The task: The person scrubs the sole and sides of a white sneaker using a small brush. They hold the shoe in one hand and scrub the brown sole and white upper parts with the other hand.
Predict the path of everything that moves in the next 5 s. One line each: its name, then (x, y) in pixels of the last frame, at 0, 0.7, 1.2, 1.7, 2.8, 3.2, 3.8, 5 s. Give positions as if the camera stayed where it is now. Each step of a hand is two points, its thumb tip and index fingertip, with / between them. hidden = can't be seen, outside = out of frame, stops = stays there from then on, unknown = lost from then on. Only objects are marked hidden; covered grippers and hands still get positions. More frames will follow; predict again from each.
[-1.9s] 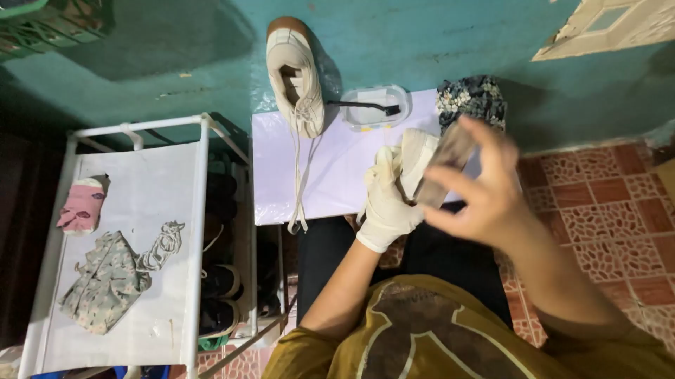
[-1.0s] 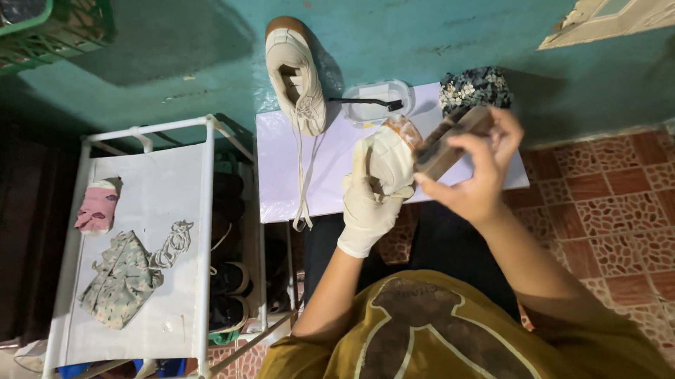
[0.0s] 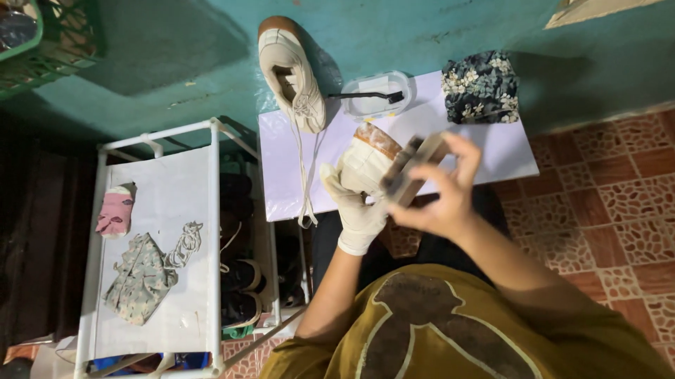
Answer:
white sneaker with brown sole: (369, 160) (366, 158) (357, 162) (353, 168) (354, 165) (355, 165) (368, 162) (362, 177)
wooden scrub brush: (415, 169) (415, 164) (407, 163) (402, 162) (400, 170) (408, 160) (422, 147) (443, 136)
left hand: (397, 195)/(338, 162) (396, 192)/(314, 164) (393, 200)/(312, 167) (390, 197)/(310, 162) (391, 187)/(313, 154) (395, 184)/(317, 152) (398, 188)/(327, 155) (391, 183)/(352, 155)
right hand: (384, 199)/(415, 172) (386, 193)/(419, 163) (387, 191)/(417, 158) (395, 175)/(417, 146) (378, 200)/(406, 169) (387, 190)/(414, 160) (395, 179)/(429, 148) (439, 141)/(451, 121)

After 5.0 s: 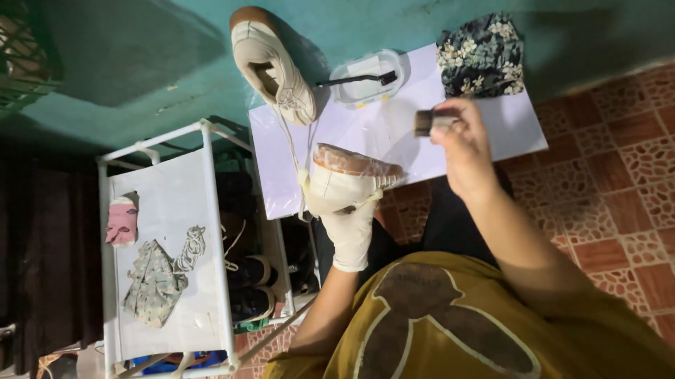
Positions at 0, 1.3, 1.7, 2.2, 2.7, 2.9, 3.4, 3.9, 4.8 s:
white sneaker with brown sole: (349, 178) (328, 189) (343, 185) (357, 189) (363, 186) (362, 185) (367, 183) (367, 183) (378, 182)
wooden scrub brush: (435, 123) (397, 164) (410, 162) (407, 178) (402, 165) (397, 181) (390, 209) (396, 200) (405, 211)
left hand: (380, 182)/(336, 155) (351, 198)/(312, 183) (337, 188)/(312, 170) (318, 167)/(323, 157) (325, 157)/(330, 156) (327, 159)/(331, 162) (331, 156)/(334, 160) (335, 157)/(338, 160) (346, 154)/(350, 160)
right hand: (429, 130)/(442, 106) (386, 190)/(398, 156) (401, 186)/(414, 149) (392, 223)/(415, 171) (384, 205)/(411, 158) (378, 222)/(402, 179) (370, 245)/(396, 212) (369, 243)/(401, 195) (385, 254)/(416, 211)

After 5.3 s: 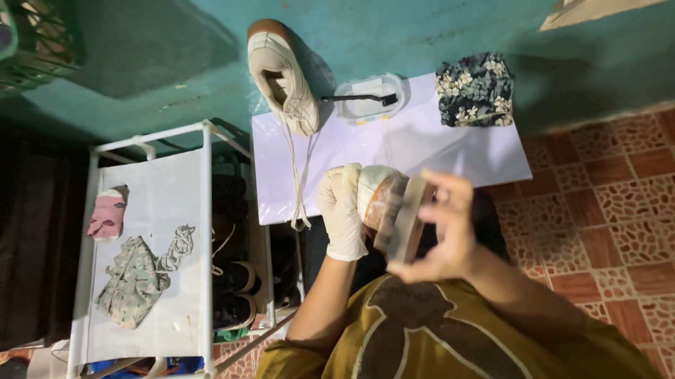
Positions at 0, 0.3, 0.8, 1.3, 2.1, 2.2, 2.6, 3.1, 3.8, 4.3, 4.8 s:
white sneaker with brown sole: (378, 195) (375, 191) (371, 192) (373, 194) (372, 194) (372, 193) (371, 194) (369, 192) (362, 189) (356, 188) (353, 188)
wooden scrub brush: (402, 219) (397, 221) (400, 204) (405, 195) (407, 192) (401, 209) (408, 184) (405, 183) (384, 212) (380, 209) (387, 187)
left hand: (351, 167)/(354, 174) (347, 160)/(351, 168) (343, 163)/(346, 171) (343, 165)/(346, 170) (342, 164)/(346, 167) (342, 165)/(346, 168) (340, 161)/(344, 164) (334, 163)/(339, 168) (328, 161)/(334, 165) (319, 161)/(327, 164) (314, 159)/(322, 159)
right hand: (385, 270)/(422, 215) (379, 268)/(411, 218) (375, 247)/(413, 194) (379, 239)/(427, 182) (381, 234)/(427, 180) (380, 248)/(417, 203) (384, 221)/(427, 173) (384, 218)/(424, 169) (366, 249)/(393, 207) (363, 245)/(388, 201) (368, 217)/(399, 175)

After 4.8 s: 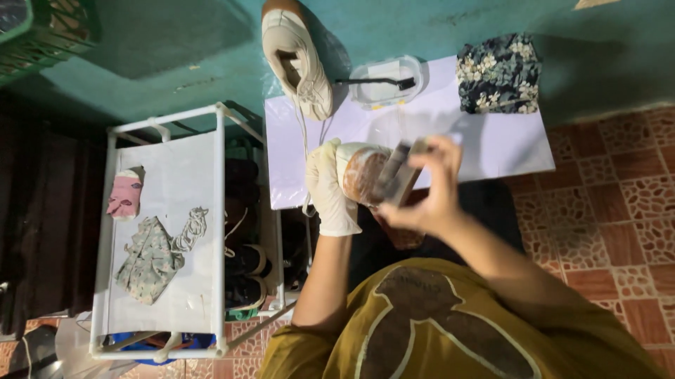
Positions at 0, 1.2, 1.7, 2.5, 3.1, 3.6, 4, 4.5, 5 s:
wooden scrub brush: (401, 175) (470, 128) (395, 172) (381, 204) (402, 188) (393, 207) (412, 155) (390, 184) (388, 197)
left hand: (326, 144)/(334, 144) (315, 148)/(324, 148) (322, 153)/(331, 150) (325, 149)/(331, 145) (339, 149)/(344, 148) (346, 148)/(351, 147) (334, 146)/(340, 145) (324, 142)/(329, 145) (320, 145)/(325, 143)
right hand: (380, 205)/(413, 163) (444, 151)/(504, 116) (375, 202)/(409, 162) (361, 245)/(397, 206) (379, 238)/(435, 160) (369, 248)/(406, 209) (388, 188)/(434, 138) (373, 217)/(400, 178) (370, 230)/(392, 196)

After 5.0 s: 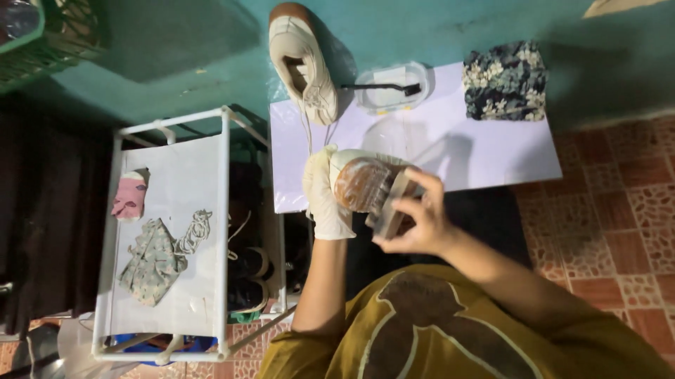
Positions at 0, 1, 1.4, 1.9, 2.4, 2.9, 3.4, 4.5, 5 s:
white sneaker with brown sole: (364, 181) (365, 190) (365, 195) (381, 208) (387, 206) (385, 204) (386, 203) (377, 176) (363, 165)
wooden scrub brush: (392, 204) (409, 179) (398, 204) (424, 199) (439, 185) (437, 175) (433, 180) (442, 160) (421, 173)
left hand: (325, 151)/(330, 150) (325, 166)/(330, 162) (321, 175)/(327, 172) (346, 192)/(349, 191) (358, 187)/(360, 186) (354, 184)/(358, 181) (352, 182)/(354, 180) (318, 168)/(319, 155) (379, 192)/(306, 160)
right hand: (374, 237)/(397, 204) (389, 205)/(427, 166) (378, 237)/(410, 196) (417, 225)/(443, 170) (420, 199)/(452, 154) (423, 188)/(449, 148) (413, 204)/(435, 151) (428, 176)/(470, 136) (396, 202)/(451, 148)

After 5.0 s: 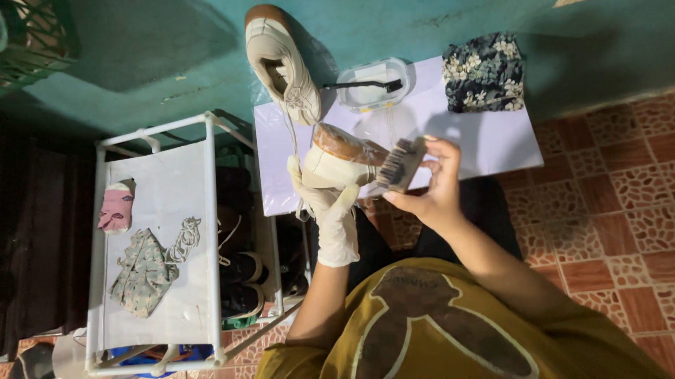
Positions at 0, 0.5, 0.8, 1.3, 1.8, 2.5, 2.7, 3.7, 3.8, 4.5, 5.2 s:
white sneaker with brown sole: (345, 161) (342, 175) (344, 176) (349, 180) (350, 179) (346, 182) (345, 177) (349, 185) (347, 184) (358, 198) (332, 163)
wooden scrub brush: (402, 165) (400, 170) (395, 171) (393, 163) (394, 160) (381, 182) (388, 175) (388, 178) (384, 179) (403, 188) (376, 160)
left hand: (361, 186)/(288, 159) (362, 205)/(280, 174) (349, 207)/(278, 172) (352, 208)/(278, 162) (356, 212)/(276, 155) (295, 161)/(345, 151) (302, 167)/(333, 150) (365, 216)/(294, 158) (369, 218)/(300, 157) (367, 209)/(308, 158) (344, 185)/(284, 145)
right hand: (380, 196)/(430, 140) (384, 192)/(420, 150) (381, 196)/(416, 150) (384, 185)/(408, 136) (385, 183)/(408, 134) (374, 220)/(391, 162) (382, 198)/(404, 146) (380, 203)/(404, 149) (379, 206)/(405, 149) (393, 206)/(417, 162) (367, 185)/(388, 133)

